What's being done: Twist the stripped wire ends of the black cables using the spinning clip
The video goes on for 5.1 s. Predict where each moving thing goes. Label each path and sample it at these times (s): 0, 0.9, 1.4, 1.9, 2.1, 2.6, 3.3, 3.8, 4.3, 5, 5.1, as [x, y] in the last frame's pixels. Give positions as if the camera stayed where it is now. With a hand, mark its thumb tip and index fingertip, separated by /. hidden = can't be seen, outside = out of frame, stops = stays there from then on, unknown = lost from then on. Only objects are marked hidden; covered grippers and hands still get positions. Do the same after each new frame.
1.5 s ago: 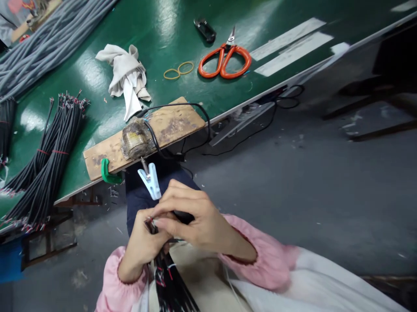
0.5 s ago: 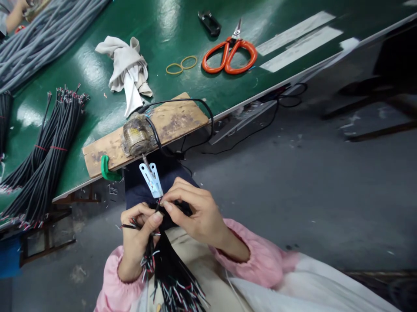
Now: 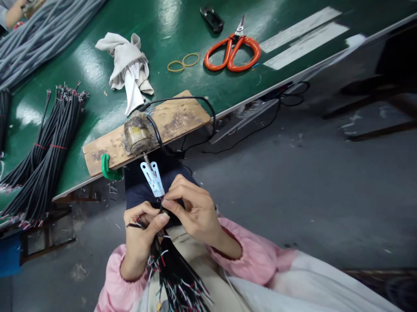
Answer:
bundle of black cables: [169, 258] [165, 254] [168, 243] [169, 240] [171, 238] [172, 243] [170, 261] [174, 263] [175, 257] [168, 253] [168, 253]
left hand: [172, 211]/[157, 227] [168, 211]/[162, 212] [157, 206]/[153, 209] [158, 204]/[154, 208] [162, 202]/[159, 207] [164, 206]/[160, 210] [174, 214]/[162, 222] [172, 224]/[163, 233] [171, 223]/[161, 231] [159, 209]/[156, 222] [160, 210]/[156, 224]
right hand: [161, 197]/[166, 210] [151, 181]/[162, 189] [146, 154]/[152, 185] [143, 162]/[152, 186] [148, 157]/[146, 186] [162, 162]/[156, 184] [154, 204]/[156, 213] [160, 217]/[164, 220] [159, 214]/[163, 220] [165, 208]/[159, 212] [167, 201]/[159, 205]

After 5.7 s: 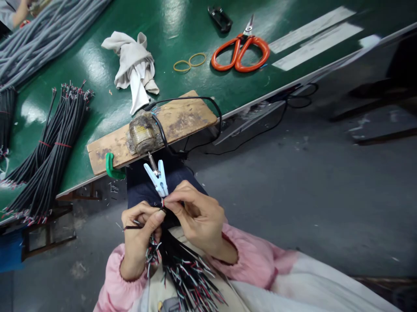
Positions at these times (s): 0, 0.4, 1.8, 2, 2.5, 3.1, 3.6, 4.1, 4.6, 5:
bundle of black cables: [173, 254] [172, 254] [172, 256] [176, 252] [179, 233] [179, 242] [183, 255] [175, 255] [175, 250] [177, 248]
left hand: [168, 208]/[161, 223] [163, 209]/[159, 221] [166, 208]/[165, 217] [170, 218]/[163, 216] [168, 205]/[160, 206] [169, 206]/[164, 216] [175, 211]/[163, 216] [161, 208]/[161, 217] [163, 200]/[158, 213] [165, 203]/[157, 213]
right hand: [166, 198]/[162, 207] [160, 205]/[160, 203] [162, 202]/[164, 212] [164, 198]/[166, 205] [156, 160]/[149, 182] [165, 177]/[159, 187] [157, 197]/[162, 211] [164, 197]/[154, 201] [167, 203]/[156, 207] [164, 197]/[157, 202]

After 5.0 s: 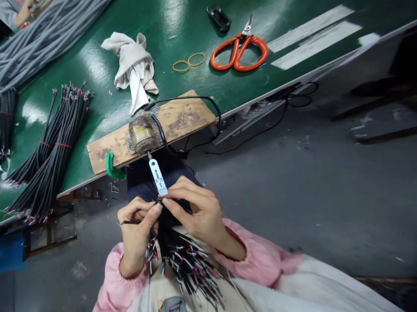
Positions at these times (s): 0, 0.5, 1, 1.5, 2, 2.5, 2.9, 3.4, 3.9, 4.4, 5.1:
bundle of black cables: [176, 247] [179, 250] [177, 243] [178, 229] [177, 247] [178, 258] [180, 265] [183, 271] [174, 262] [180, 250] [179, 248]
left hand: [165, 203]/[157, 213] [170, 206]/[162, 213] [163, 213]/[154, 212] [167, 203]/[162, 207] [174, 215]/[167, 218] [169, 212]/[165, 220] [174, 208]/[173, 234] [197, 225]/[175, 217] [169, 214]/[171, 223] [164, 212]/[161, 209] [163, 209]/[162, 208]
right hand: [164, 197]/[157, 201] [160, 196]/[162, 204] [158, 165]/[153, 185] [158, 157]/[145, 183] [169, 196]/[165, 206] [166, 205]/[167, 214] [162, 198]/[160, 208] [155, 221]/[153, 217] [167, 218]/[173, 222] [159, 161]/[151, 187] [164, 174]/[156, 188]

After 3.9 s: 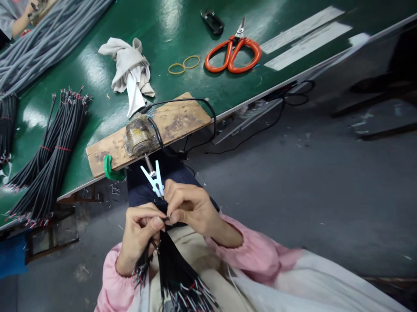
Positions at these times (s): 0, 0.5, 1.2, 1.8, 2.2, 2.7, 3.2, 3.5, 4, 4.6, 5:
bundle of black cables: [172, 263] [179, 251] [177, 249] [163, 256] [179, 244] [197, 231] [139, 274] [127, 265] [136, 245] [138, 238] [138, 229]
left hand: [167, 215]/[170, 224] [162, 213]/[159, 210] [161, 210]/[160, 209] [131, 221]/[134, 218] [103, 277]/[120, 251] [170, 272]/[163, 249] [153, 305]/[151, 263] [147, 251]/[146, 254] [160, 230]/[155, 237] [159, 221]/[161, 230] [160, 214]/[162, 221]
right hand: [164, 219]/[171, 223] [156, 164]/[149, 189] [161, 175]/[155, 190] [165, 235]/[147, 222] unknown

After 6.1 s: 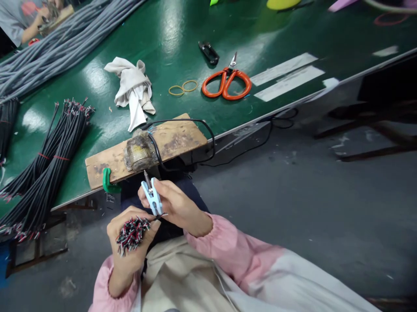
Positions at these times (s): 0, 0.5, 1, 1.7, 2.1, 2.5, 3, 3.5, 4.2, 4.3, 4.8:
bundle of black cables: [134, 235] [137, 243] [138, 249] [137, 246] [132, 242] [131, 244] [134, 237] [136, 240] [133, 241] [133, 244] [135, 247]
left hand: [157, 218]/[156, 223] [158, 227]/[159, 231] [165, 236]/[158, 243] [161, 234]/[163, 240] [157, 227]/[156, 232] [161, 231]/[158, 235] [155, 217]/[154, 222] [158, 219]/[157, 226] [156, 229]/[152, 232] [157, 230]/[155, 235] [161, 234]/[159, 241]
right hand: [152, 178]/[140, 200] [164, 203]/[163, 215] [159, 230]/[153, 235] [159, 232]/[160, 236] [158, 221]/[160, 232] [160, 217]/[161, 223] [146, 179]/[143, 203] [164, 182]/[158, 201] [155, 227]/[151, 224] [153, 229]/[149, 223] [157, 233]/[159, 234]

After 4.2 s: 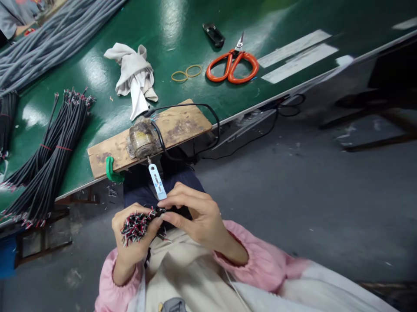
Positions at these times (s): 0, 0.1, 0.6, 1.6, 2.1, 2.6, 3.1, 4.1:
left hand: [159, 215]/[155, 219] [161, 216]/[158, 221] [164, 220]/[163, 227] [154, 209]/[155, 217] [154, 209]/[153, 215] [163, 212]/[159, 216] [160, 204]/[156, 211] [156, 215]/[152, 219]
right hand: [158, 212]/[154, 209] [157, 214]/[152, 209] [161, 217]/[162, 220] [161, 200]/[161, 212] [166, 196]/[164, 204] [164, 183]/[159, 190] [154, 161]/[142, 185] [167, 212]/[165, 226]

